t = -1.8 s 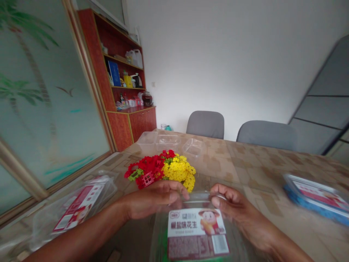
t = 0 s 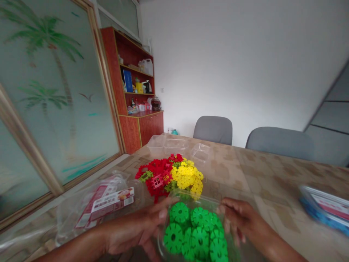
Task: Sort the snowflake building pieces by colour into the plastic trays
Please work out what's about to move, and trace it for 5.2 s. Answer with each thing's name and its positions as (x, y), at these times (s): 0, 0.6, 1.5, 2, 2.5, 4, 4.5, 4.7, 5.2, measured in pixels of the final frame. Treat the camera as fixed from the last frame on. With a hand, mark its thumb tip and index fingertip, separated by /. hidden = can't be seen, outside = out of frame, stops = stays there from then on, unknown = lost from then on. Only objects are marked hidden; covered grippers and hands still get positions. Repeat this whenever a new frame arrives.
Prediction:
clear plastic tray: (195, 230) (162, 150) (161, 150) (169, 143) (197, 152) (197, 151) (201, 152) stops
bunch of green snowflake pieces: (195, 232) (162, 151) (167, 164) stops
clear lid with red bean-snack label: (328, 203) (328, 203) (328, 203) (328, 203) (328, 203) (329, 196) (288, 193) (246, 205) (232, 204)
clear plastic tray: (326, 212) (326, 212) (326, 212) (326, 212) (326, 212) (322, 207) (285, 203) (243, 215) (231, 216)
bunch of blue snowflake pieces: (324, 215) (324, 215) (324, 215) (324, 215) (324, 215) (315, 206) (281, 205) (238, 218) (232, 220)
left hand: (167, 216)/(183, 200) (156, 158)/(154, 141) (158, 163)/(158, 144) (163, 157)/(158, 137) (203, 154)/(196, 150) (190, 140)/(187, 140) (197, 168)/(200, 161) (207, 193)/(208, 186) (205, 203)/(207, 200)
right hand: (216, 205)/(223, 222) (221, 198)/(217, 204) (217, 203)/(215, 209) (217, 203)/(216, 209) (238, 185)/(234, 190) (310, 206)/(311, 198) (278, 204)/(275, 200) (226, 226)/(225, 215) (238, 250)/(225, 223)

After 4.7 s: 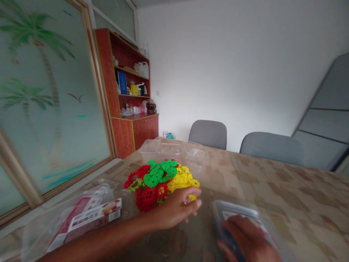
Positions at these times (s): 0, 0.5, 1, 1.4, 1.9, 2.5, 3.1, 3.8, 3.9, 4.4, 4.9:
clear lid with red bean-snack label: (244, 224) (230, 229) (235, 241) (234, 246) (222, 254) outside outside outside outside outside outside
clear plastic tray: (241, 236) (229, 243) (235, 257) (234, 261) outside outside outside outside outside outside hidden
bunch of blue snowflake pieces: (236, 239) (230, 249) outside outside outside outside outside outside outside hidden hidden
left hand: (201, 204)/(202, 196) (199, 216)/(202, 211) (209, 230)/(207, 220) (203, 227)/(204, 221) (192, 230)/(196, 225) (189, 230)/(193, 227) (187, 230)/(192, 226) (184, 232)/(184, 222) (185, 235)/(185, 227) (182, 237)/(181, 232) (184, 249)/(186, 240)
right hand: (222, 241)/(220, 228) outside/(221, 240) (240, 238)/(225, 223) (241, 210)/(235, 216) (232, 219)/(232, 229) (238, 240)/(232, 238) (231, 230)/(225, 233) (216, 235)/(221, 236) (216, 239)/(220, 239) (206, 248)/(220, 246) (206, 260)/(213, 253)

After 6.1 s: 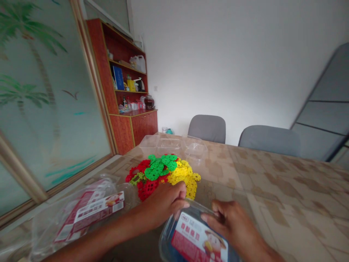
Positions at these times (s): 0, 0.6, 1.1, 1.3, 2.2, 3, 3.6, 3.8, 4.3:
clear lid with red bean-snack label: (200, 241) (199, 236) (196, 231) (197, 229) (163, 157) (93, 190) stops
clear plastic tray: (198, 248) (199, 246) (195, 242) (198, 242) (196, 227) (196, 225) (181, 227) (158, 168) (143, 148)
bunch of blue snowflake pieces: (196, 251) (197, 250) (193, 246) (195, 246) (195, 230) (196, 229) (181, 231) (159, 173) (148, 154)
left hand: (186, 204)/(181, 204) (187, 196)/(181, 203) (186, 191)/(178, 199) (188, 186)/(183, 194) (152, 150)/(154, 137) (91, 188)/(96, 182) (160, 201)/(175, 192) (138, 160)/(146, 148) (139, 151)/(140, 138)
right hand: (203, 214)/(221, 225) (206, 214)/(224, 223) (206, 208)/(224, 221) (207, 206)/(228, 220) (222, 192)/(219, 199) (207, 210)/(214, 226) (206, 208)/(203, 224) (208, 202)/(201, 204) (203, 209)/(200, 215)

